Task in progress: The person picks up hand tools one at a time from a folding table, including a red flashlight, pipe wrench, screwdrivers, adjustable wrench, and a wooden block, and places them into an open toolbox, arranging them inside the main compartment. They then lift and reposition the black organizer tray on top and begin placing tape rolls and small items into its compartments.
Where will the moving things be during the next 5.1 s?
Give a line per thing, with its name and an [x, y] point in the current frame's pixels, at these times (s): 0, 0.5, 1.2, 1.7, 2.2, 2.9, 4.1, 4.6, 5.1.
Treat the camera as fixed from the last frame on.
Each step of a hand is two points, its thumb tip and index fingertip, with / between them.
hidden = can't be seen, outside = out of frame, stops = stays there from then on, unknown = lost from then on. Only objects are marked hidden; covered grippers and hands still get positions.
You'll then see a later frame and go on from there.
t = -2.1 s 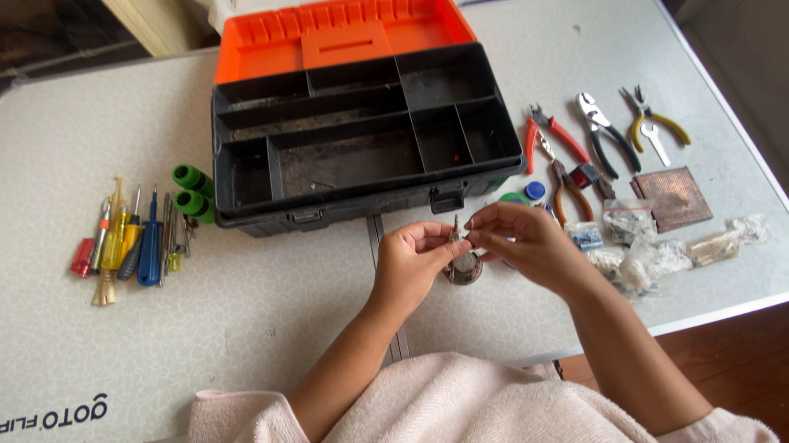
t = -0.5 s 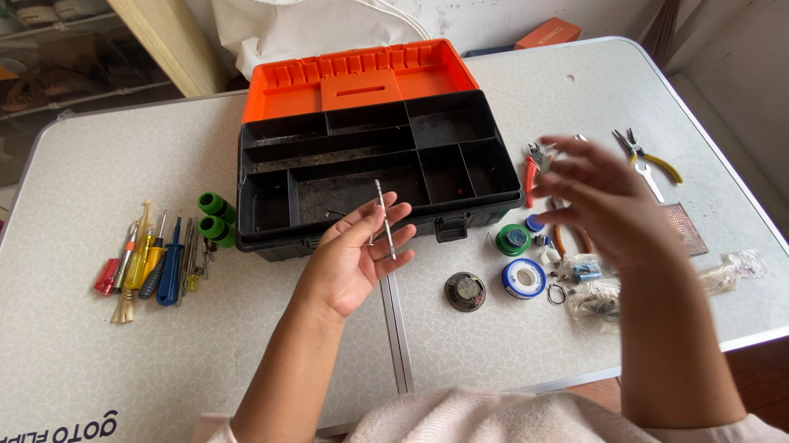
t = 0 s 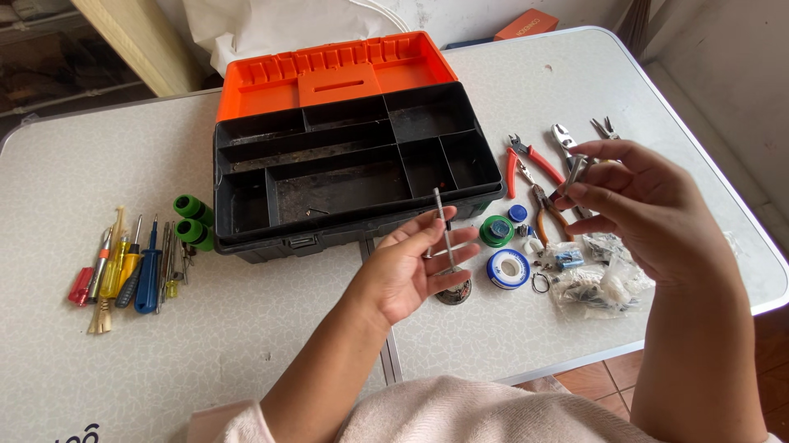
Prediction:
long metal drill bit and nail: [444, 229] [461, 209] [440, 205] [426, 132] [437, 128] [422, 121] [433, 127] [422, 135] [422, 135]
short metal screws: [572, 176] [515, 202] [558, 161] [486, 168] [504, 100] [444, 106] [447, 114] [449, 117] hidden
left hand: [437, 220]/[452, 212] [456, 229]/[473, 211] [430, 221]/[446, 206] [419, 152]/[428, 139] [409, 120]/[427, 127] [420, 126]/[417, 119] [420, 126]/[423, 126] [465, 187]/[466, 171] [438, 291]/[439, 284]
right hand: [577, 189]/[573, 155] [522, 215]/[513, 187] [559, 179]/[556, 159] [489, 181]/[481, 165] [505, 126]/[502, 109] [452, 114]/[445, 106] [458, 113]/[446, 108] [494, 205]/[487, 192] [451, 300]/[448, 279]

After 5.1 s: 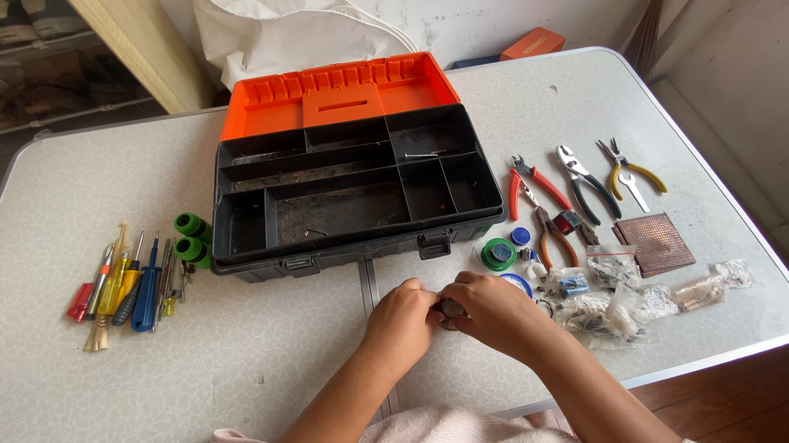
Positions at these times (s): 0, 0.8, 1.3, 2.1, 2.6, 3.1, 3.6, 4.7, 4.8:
small round speaker: [451, 309] [455, 208] [444, 198] [446, 131] [446, 132] [439, 132] stops
green plastic spool: [498, 255] [498, 255] [498, 255] [498, 255] [498, 255] [498, 255] [498, 255] [499, 239] [492, 226]
small dark blue cap: [501, 252] [501, 252] [501, 252] [501, 252] [501, 252] [501, 252] [501, 252] [514, 237] [506, 226]
left hand: [435, 318]/[437, 310] [425, 217]/[432, 199] [417, 200]/[425, 192] [425, 131]/[429, 133] [425, 128]/[429, 129] [427, 125]/[425, 119] [446, 215]/[449, 198] [478, 235]/[486, 232] [473, 221]/[478, 218]
right hand: [448, 328]/[446, 306] [479, 216]/[455, 204] [475, 195]/[445, 199] [470, 129]/[471, 120] [482, 123]/[481, 113] [508, 124]/[501, 122] [525, 215]/[519, 210] [503, 266]/[504, 224] [500, 255]/[494, 207]

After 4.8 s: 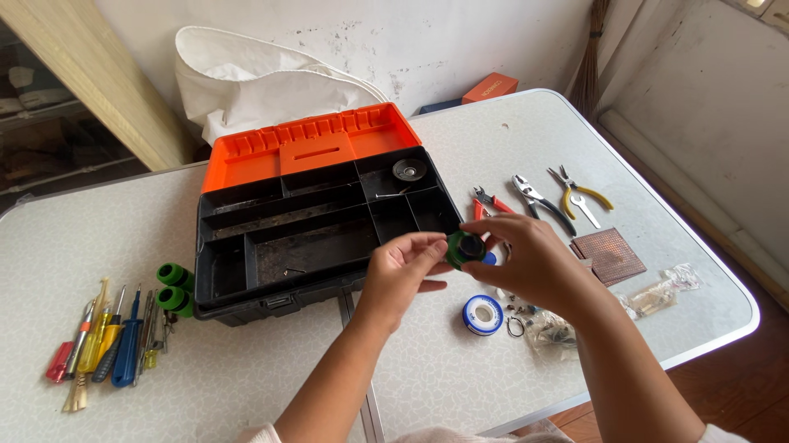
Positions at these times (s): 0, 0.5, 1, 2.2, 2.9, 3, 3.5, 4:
green plastic spool: [462, 249] [394, 198] [385, 177] [398, 175] [382, 176] stops
small dark blue cap: [471, 246] [408, 179] [433, 161] [423, 161] [387, 168] [387, 169] [379, 169] [379, 169]
left hand: [441, 244]/[447, 241] [370, 190]/[377, 194] [366, 169]/[361, 175] [401, 185]/[393, 169] [358, 184]/[353, 170] [360, 184]/[350, 165] [370, 183]/[359, 158] [470, 277]/[457, 236]
right hand: [468, 272]/[459, 230] [406, 196]/[405, 169] [428, 168]/[431, 154] [417, 173]/[417, 150] [385, 180]/[384, 157] [386, 181]/[385, 157] [388, 180]/[390, 147] [479, 249]/[470, 221]

